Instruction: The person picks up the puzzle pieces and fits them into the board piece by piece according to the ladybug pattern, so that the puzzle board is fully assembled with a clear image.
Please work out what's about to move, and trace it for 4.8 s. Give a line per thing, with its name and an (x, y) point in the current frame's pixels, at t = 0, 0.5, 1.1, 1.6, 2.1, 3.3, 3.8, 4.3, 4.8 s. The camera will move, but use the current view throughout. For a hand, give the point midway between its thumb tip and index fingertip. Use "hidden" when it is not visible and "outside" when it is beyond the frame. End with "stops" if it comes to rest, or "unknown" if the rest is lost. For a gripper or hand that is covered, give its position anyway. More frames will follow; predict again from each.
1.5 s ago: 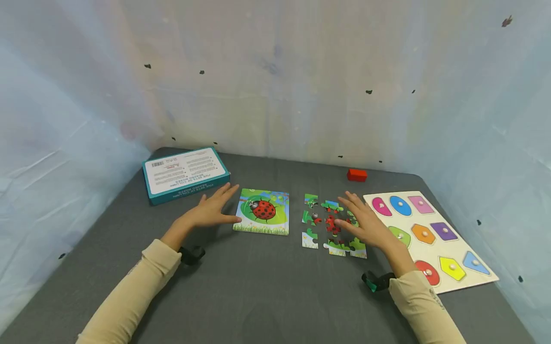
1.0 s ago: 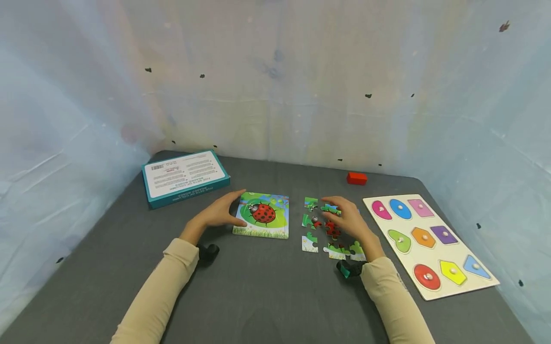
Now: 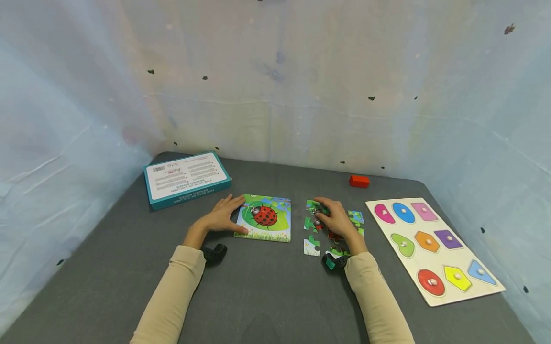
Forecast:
green corner jigsaw piece: (313, 205) (311, 206) (306, 204) (276, 201) (253, 202) (250, 200) stops
right hand: (312, 207) (311, 207) (305, 205) (275, 204) (254, 209) (249, 206) (249, 206) (280, 202) (330, 212)

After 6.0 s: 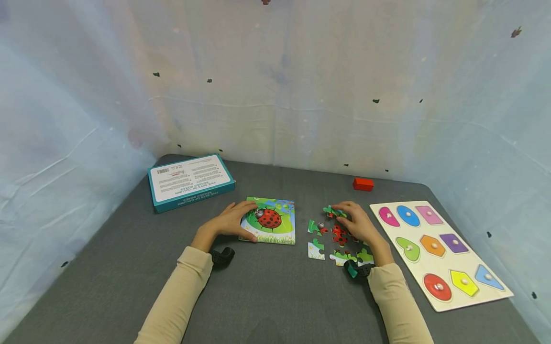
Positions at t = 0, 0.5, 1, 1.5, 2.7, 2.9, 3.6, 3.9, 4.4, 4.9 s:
blue and green edge jigsaw piece: (333, 212) (317, 205) (300, 205) (283, 207) (271, 207) stops
right hand: (331, 214) (315, 208) (295, 208) (278, 210) (264, 210) stops

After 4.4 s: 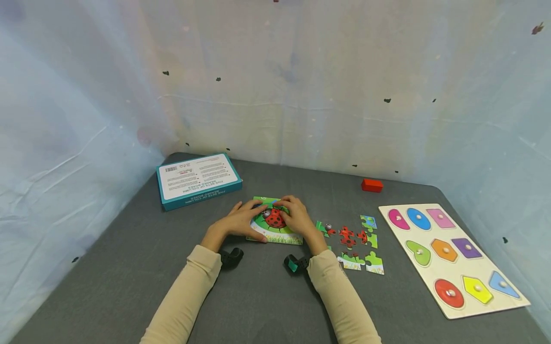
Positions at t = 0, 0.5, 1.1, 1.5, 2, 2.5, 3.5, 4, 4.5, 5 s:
blue and green corner jigsaw piece: (368, 222) (368, 222) (368, 222) (368, 222) (368, 222) (368, 222) (368, 223) (368, 223) (368, 224) (360, 214)
right hand: (272, 209) (273, 208) (273, 208) (275, 208) (295, 202) (331, 206) (367, 220) (366, 221) (365, 223) (356, 214)

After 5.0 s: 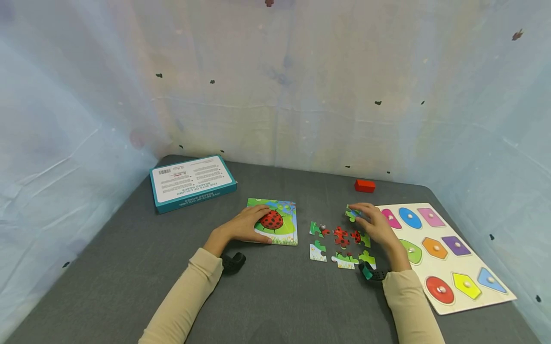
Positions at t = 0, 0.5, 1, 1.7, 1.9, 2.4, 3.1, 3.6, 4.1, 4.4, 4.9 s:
blue and green corner jigsaw piece: (353, 214) (324, 205) (294, 207) (288, 208) stops
right hand: (350, 214) (321, 206) (292, 206) (281, 211) (281, 211) (280, 210) (280, 211) (280, 211) (302, 211) (314, 222) (317, 230)

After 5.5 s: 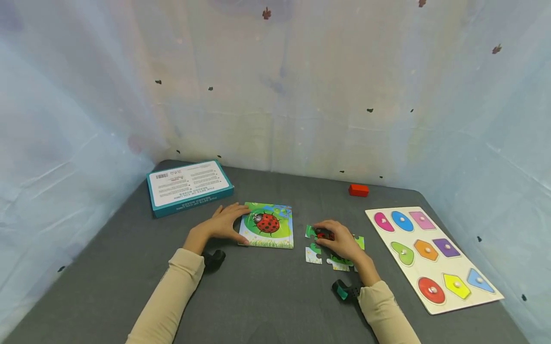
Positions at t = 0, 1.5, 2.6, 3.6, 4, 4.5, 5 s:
green jigsaw piece with ladybug head: (313, 232) (259, 222) stops
right hand: (312, 235) (261, 222) (254, 221) stops

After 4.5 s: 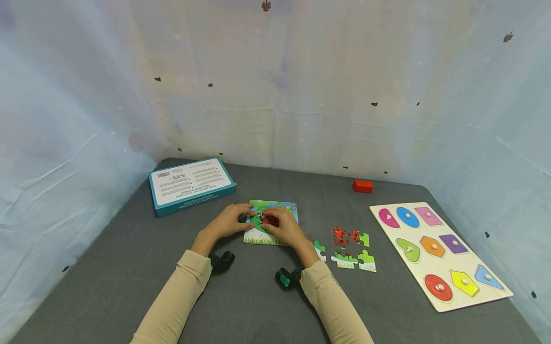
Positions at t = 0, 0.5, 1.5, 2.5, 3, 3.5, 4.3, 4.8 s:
red black-spotted jigsaw piece: (340, 235) (340, 235) (340, 235) (340, 235) (340, 235) (340, 235) (339, 235) (323, 223)
right hand: (258, 221) (258, 222) (258, 222) (258, 221) (291, 216) (329, 231) (339, 239) (323, 226)

